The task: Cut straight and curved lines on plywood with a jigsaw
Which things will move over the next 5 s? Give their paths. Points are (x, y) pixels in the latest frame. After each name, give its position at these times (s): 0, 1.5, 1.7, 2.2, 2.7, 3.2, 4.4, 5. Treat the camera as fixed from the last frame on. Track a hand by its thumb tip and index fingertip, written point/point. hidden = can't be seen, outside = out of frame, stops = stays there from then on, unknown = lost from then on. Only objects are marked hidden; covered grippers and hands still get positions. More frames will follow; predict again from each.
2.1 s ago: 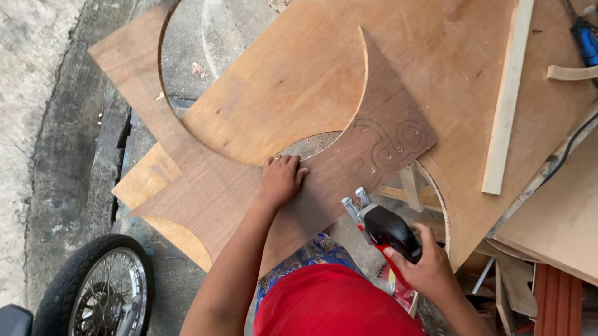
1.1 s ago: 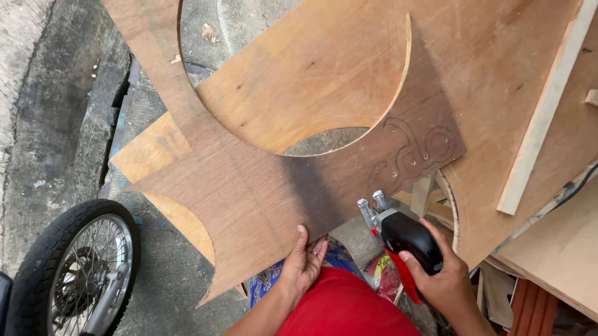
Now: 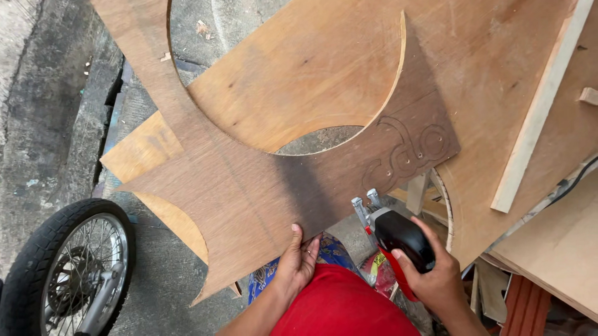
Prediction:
red and black jigsaw: (398, 243) (392, 242) (390, 239) (389, 237) (388, 235) (386, 233) (383, 226) (382, 223)
right hand: (396, 254)/(410, 219) (393, 252)/(409, 219) (393, 249)/(409, 218) (391, 246)/(408, 215) (389, 244)/(406, 213) (387, 242)/(404, 209) (385, 232)/(403, 202) (383, 229)/(402, 199)

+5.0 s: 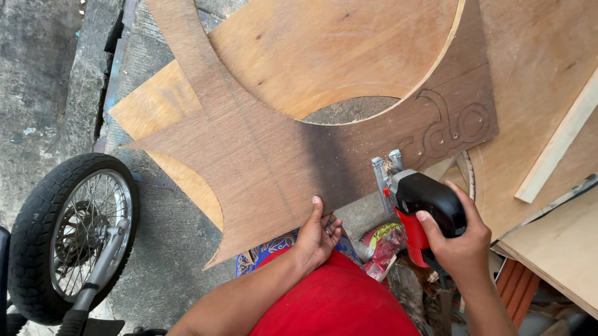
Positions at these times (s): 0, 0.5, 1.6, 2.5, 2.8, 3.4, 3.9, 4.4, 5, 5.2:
red and black jigsaw: (420, 207) (419, 204) (417, 196) (415, 189) (415, 185) (415, 181) (414, 175) (412, 170) (410, 163) (408, 160)
right hand: (422, 214)/(446, 184) (422, 211)/(446, 180) (420, 200)/(444, 169) (419, 190)/(442, 159) (418, 187)/(442, 154) (418, 180)/(443, 148) (418, 174)/(444, 140) (415, 167)/(441, 132) (414, 158)/(439, 121) (413, 155)/(439, 118)

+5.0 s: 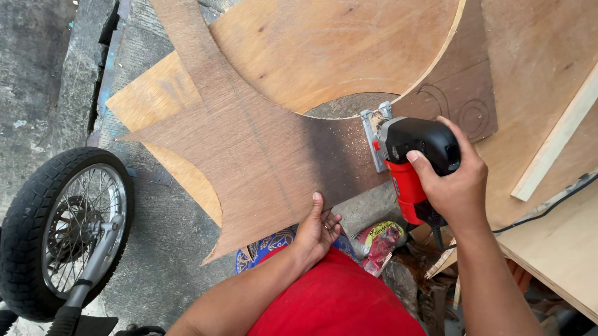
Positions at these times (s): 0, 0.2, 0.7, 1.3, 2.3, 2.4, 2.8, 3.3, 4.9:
red and black jigsaw: (410, 159) (409, 156) (408, 153) (411, 145) (408, 140) (407, 140) (404, 136) (404, 143) (517, 262)
large dark plywood piece with curved cutouts: (255, 147) (254, 147) (254, 147) (254, 141) (253, 140) (254, 140) (252, 139) (252, 140) (527, 262)
left hand: (317, 192)/(331, 205) (315, 191)/(329, 202) (317, 195)/(327, 197) (318, 192)/(327, 187) (318, 187)/(324, 188) stops
right hand: (414, 154)/(440, 117) (413, 151)/(439, 114) (413, 147)/(437, 113) (415, 137)/(438, 101) (417, 127)/(439, 91) (418, 127)/(441, 90) (415, 125)/(436, 87) (414, 133)/(437, 93) (557, 283)/(543, 277)

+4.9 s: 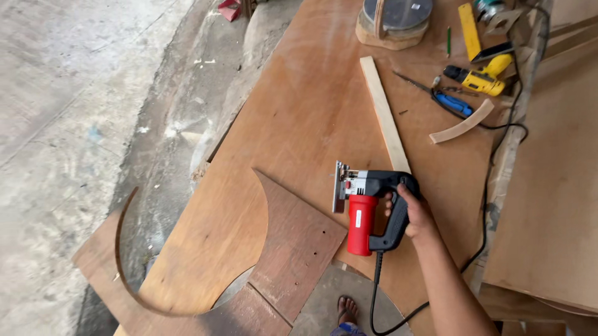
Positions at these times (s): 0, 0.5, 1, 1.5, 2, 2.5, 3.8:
red and black jigsaw: (372, 205) (366, 193) (198, 158) stops
large dark plywood piece with curved cutouts: (192, 326) (192, 326) (192, 326) (192, 326) outside outside outside
right hand: (397, 184)/(394, 190) (397, 178)/(410, 181) (338, 219)/(340, 206) (258, 328)/(249, 316) (196, 315)/(200, 288) (197, 333)/(211, 297) outside/(459, 305)

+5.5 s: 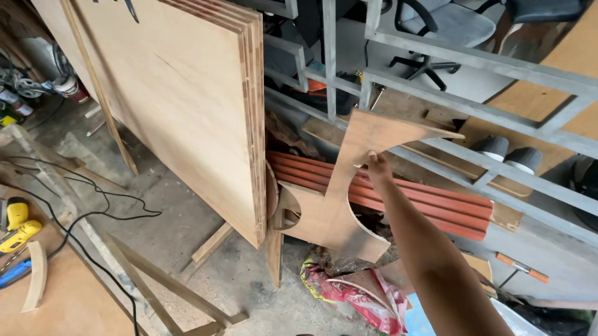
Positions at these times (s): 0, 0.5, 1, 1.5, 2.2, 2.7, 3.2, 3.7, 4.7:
left hand: (323, 326)/(315, 334) (333, 330)/(331, 322) outside outside outside outside outside outside outside
right hand: (369, 149)/(370, 153) (305, 243)/(310, 245) outside outside outside outside outside outside outside

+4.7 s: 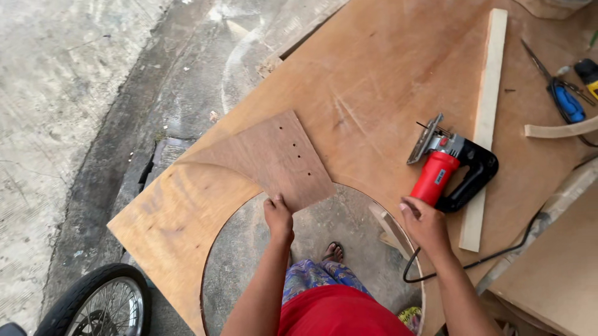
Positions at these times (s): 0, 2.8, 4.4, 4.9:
small pointed plywood piece with traced letters: (276, 161) (300, 108) stops
large light plywood sheet with round cutout: (406, 84) (406, 84) (428, 43) (442, 34)
right hand: (399, 206)/(402, 197) (490, 230)/(505, 225) (452, 259)/(421, 266) (458, 256)/(425, 266)

